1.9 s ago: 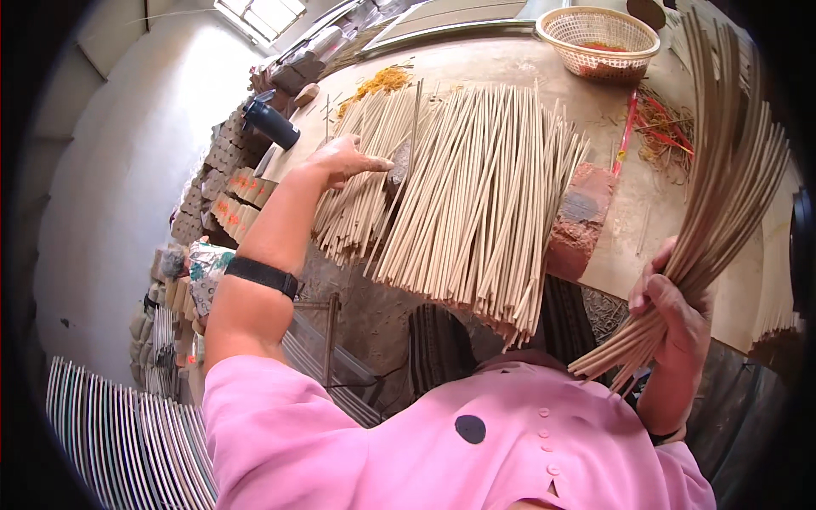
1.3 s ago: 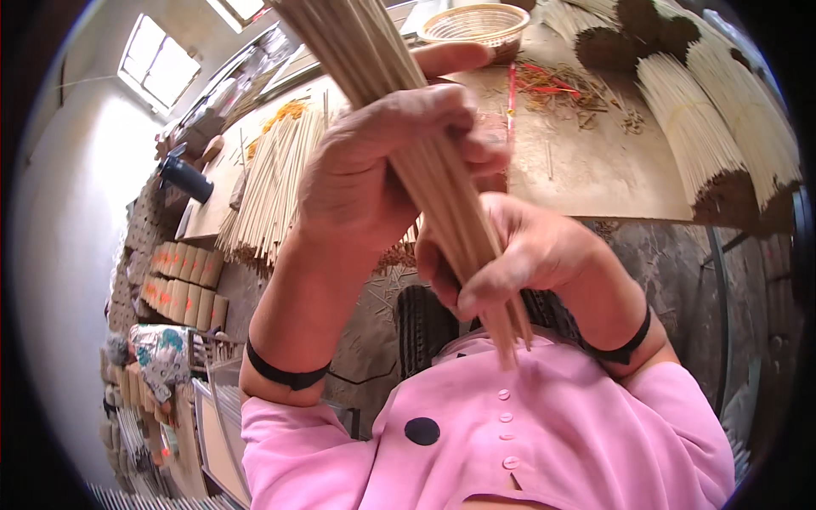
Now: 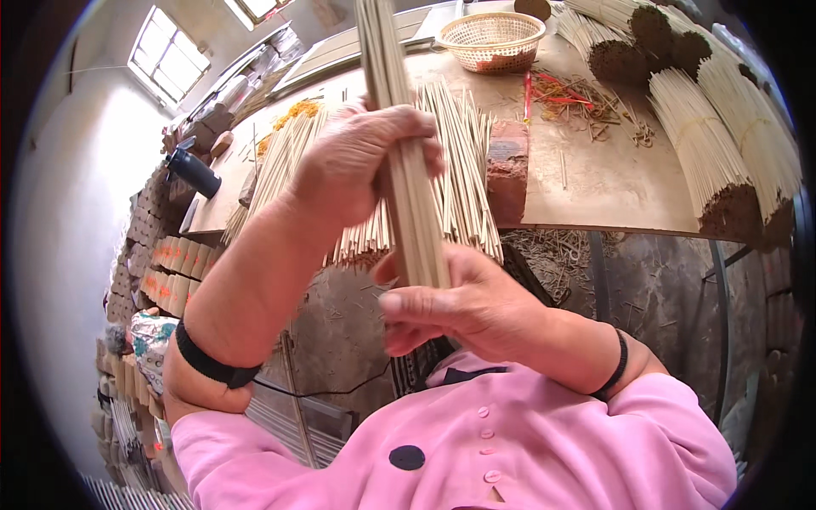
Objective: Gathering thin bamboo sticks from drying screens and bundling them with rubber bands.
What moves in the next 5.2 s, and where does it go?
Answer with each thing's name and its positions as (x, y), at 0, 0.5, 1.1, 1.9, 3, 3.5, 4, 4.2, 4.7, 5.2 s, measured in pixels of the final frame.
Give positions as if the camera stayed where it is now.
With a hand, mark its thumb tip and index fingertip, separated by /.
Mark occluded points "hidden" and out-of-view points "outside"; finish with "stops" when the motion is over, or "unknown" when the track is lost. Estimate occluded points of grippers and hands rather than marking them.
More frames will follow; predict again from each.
small handful of bamboo sticks: (403, 147) (412, 178) hidden hidden hidden hidden hidden hidden hidden hidden
yellow rubber band: hidden hidden hidden hidden hidden (614, 261) (413, 373) (418, 319) (428, 174) (466, 185)
left hand: (425, 109)/(423, 107) (437, 137)/(400, 146) (266, 196)/(284, 110) (175, 133)/(180, 80) (335, 118)/(327, 127) (366, 340)/(366, 332) (342, 354)/(352, 377) (402, 397)/(416, 416) (431, 193)/(417, 169) (505, 270)/(489, 188)
right hand: (398, 297)/(387, 280) (541, 271)/(504, 246) (549, 206)/(543, 179) (567, 178)/(568, 147) (604, 138)/(607, 138) (612, 238)/(612, 243) (485, 390)/(478, 378) (516, 345)/(499, 329) (508, 211)/(478, 173) (490, 247)/(480, 213)

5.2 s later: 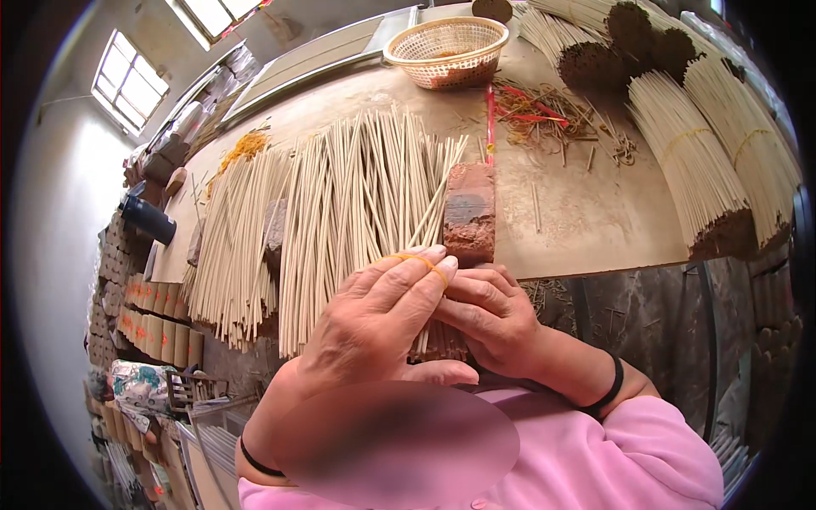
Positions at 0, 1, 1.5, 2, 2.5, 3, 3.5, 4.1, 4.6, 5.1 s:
large bundle of bamboo sticks: (363, 214) (363, 214) (363, 214) (363, 214) (363, 214) (363, 214) (363, 214) (366, 229) (363, 241) (376, 242)
yellow rubber band: (421, 263) (439, 367) (444, 398) (451, 372) (402, 350) (366, 364) (377, 343) (370, 289) (373, 323) (385, 299)
left hand: (472, 367)/(448, 272) outside/(470, 415) (404, 384)/(406, 370) (377, 368)/(419, 365) (296, 346)/(332, 314) (259, 338)/(315, 316) (265, 328)/(318, 312) (300, 308)/(336, 300) (272, 327)/(339, 307) (298, 309)/(349, 302)
right hand: (454, 324)/(439, 294) (488, 455)/(479, 441) (522, 352)/(484, 405) (558, 331)/(495, 357) (541, 288)/(464, 281) (486, 342)/(435, 298) (504, 272)/(440, 281) (420, 247)/(411, 269) (442, 277)/(427, 289) (466, 231)/(420, 276)

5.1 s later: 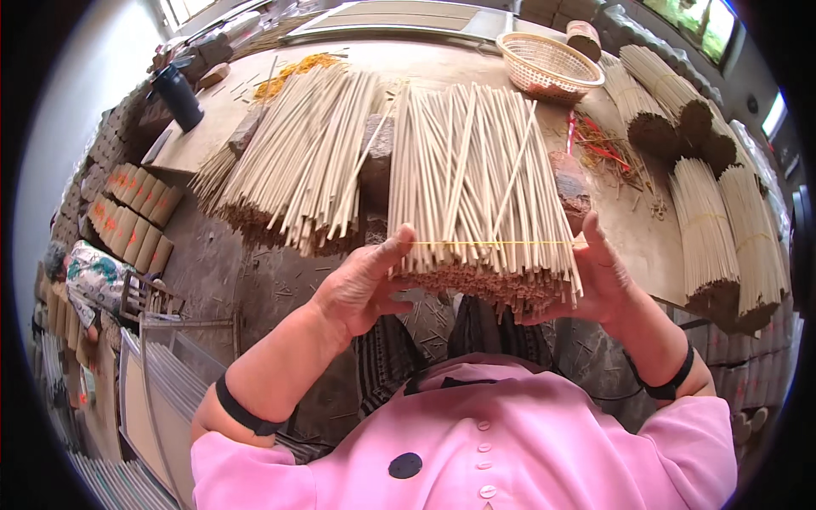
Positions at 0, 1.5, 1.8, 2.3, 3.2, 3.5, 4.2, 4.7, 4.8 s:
large bundle of bamboo sticks: (478, 191) (471, 208) stops
yellow rubber band: (491, 242) (453, 217) stops
single thin bamboo stick: hidden hidden hidden hidden (410, 405) (476, 390) (521, 125) hidden hidden
left hand: (399, 223)/(421, 240) (370, 283)/(407, 288) (410, 253)/(425, 264) (401, 243)/(415, 258) (365, 459)/(366, 451) (424, 418)/(423, 411) (470, 229)/(472, 220) (443, 208)/(435, 184) (404, 242)/(387, 217)
right hand: (592, 207)/(512, 235) (586, 213)/(538, 237) (622, 278)/(588, 277) (611, 306)/(595, 307) (600, 444)/(579, 386) (594, 366)/(570, 272) (535, 73)/(532, 74) (607, 127)/(606, 119) (630, 161)/(632, 154)

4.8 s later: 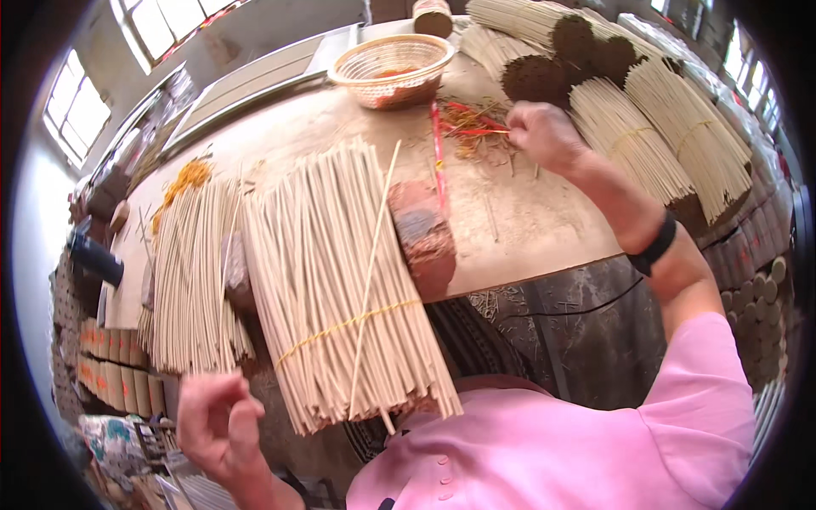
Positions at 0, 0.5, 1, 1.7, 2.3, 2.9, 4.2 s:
yellow rubber band: hidden hidden hidden (406, 496) (434, 435) (430, 433) (378, 430)
left hand: (254, 396)/(237, 375) (268, 463)/(250, 443) outside/(403, 480) (348, 503)/(353, 508) (366, 436)/(367, 425) (332, 456)/(344, 387) (272, 436)/(326, 367)
right hand: (511, 131)/(510, 122) (472, 160)/(469, 153) (512, 276)/(506, 270) (492, 469)/(484, 465) (528, 375)/(462, 430) (520, 377)/(435, 335) (469, 410)/(405, 330)

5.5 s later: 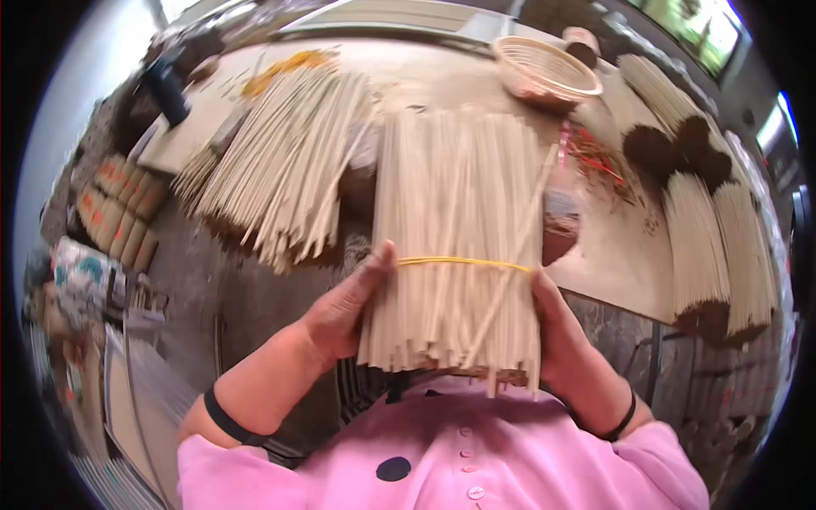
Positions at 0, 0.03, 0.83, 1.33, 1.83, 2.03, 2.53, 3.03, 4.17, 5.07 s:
large bundle of bamboo sticks: (456, 245) (453, 244) (608, 234) (669, 167) (628, 160) (587, 144) (628, 144) (666, 172) (677, 178) (677, 178)
yellow rubber band: (459, 260) (455, 258) (595, 360) hidden hidden hidden hidden hidden hidden hidden
yellow rubber band: (459, 261) (455, 260) (591, 361) hidden hidden hidden hidden hidden hidden hidden
single thin bamboo stick: (513, 261) (506, 259) (700, 343) (699, 238) (693, 200) (676, 253) (714, 256) (721, 229) hidden hidden
left hand: (393, 254)/(431, 268) (389, 241)/(428, 260) (441, 339)/(482, 227) (668, 151)/(653, 106) (585, 227)/(575, 177) (543, 198)/(523, 193) (529, 151)/(522, 158) (631, 140)/(606, 113) (678, 312)/(677, 222) (539, 276)/(487, 177)
right hand: (549, 270)/(489, 275) (539, 256)/(482, 264) (716, 333)/(649, 255) (700, 212)/(696, 152) (667, 227)/(655, 208) (655, 228)/(626, 207) (697, 220)/(667, 186) (724, 194)/(695, 164) (728, 323)/(716, 313) (581, 325)/(593, 305)

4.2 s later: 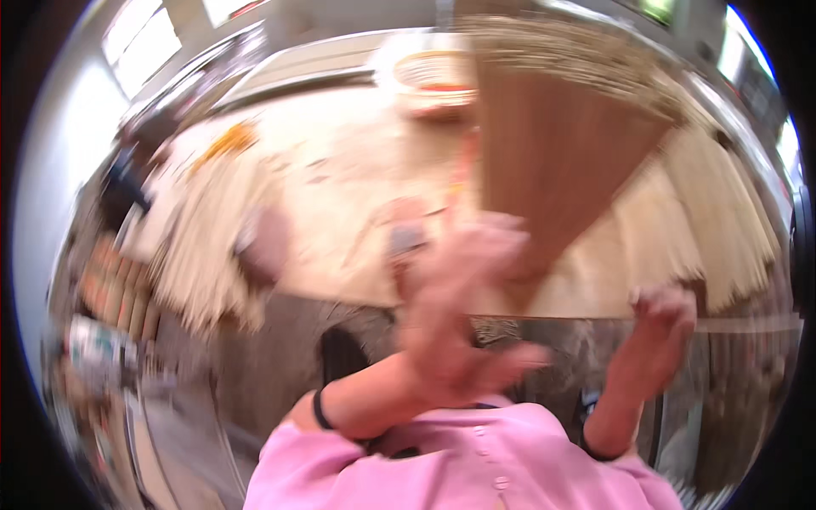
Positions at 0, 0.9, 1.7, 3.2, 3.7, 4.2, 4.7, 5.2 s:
large bundle of bamboo sticks: (555, 153) (555, 153) (555, 153) (550, 134) (517, 246) (555, 319) (617, 142) (558, 155)
yellow rubber band: hidden hidden hidden hidden (520, 244) (554, 354) hidden hidden
yellow rubber band: hidden hidden hidden hidden (521, 246) (552, 358) hidden hidden
left hand: (533, 358)/(494, 241) (257, 349)/(275, 255) outside (550, 231)/(473, 155) (365, 180)/(440, 130) (338, 297)/(481, 244) (542, 117)/(538, 64) (519, 200)/(505, 111)
right hand: (690, 326)/(665, 319) (419, 371)/(430, 349) (579, 273)/(588, 263) (628, 149)/(569, 134) (661, 185)/(587, 201) (645, 334)/(565, 299) (696, 185)/(648, 120) (592, 242)/(602, 132)

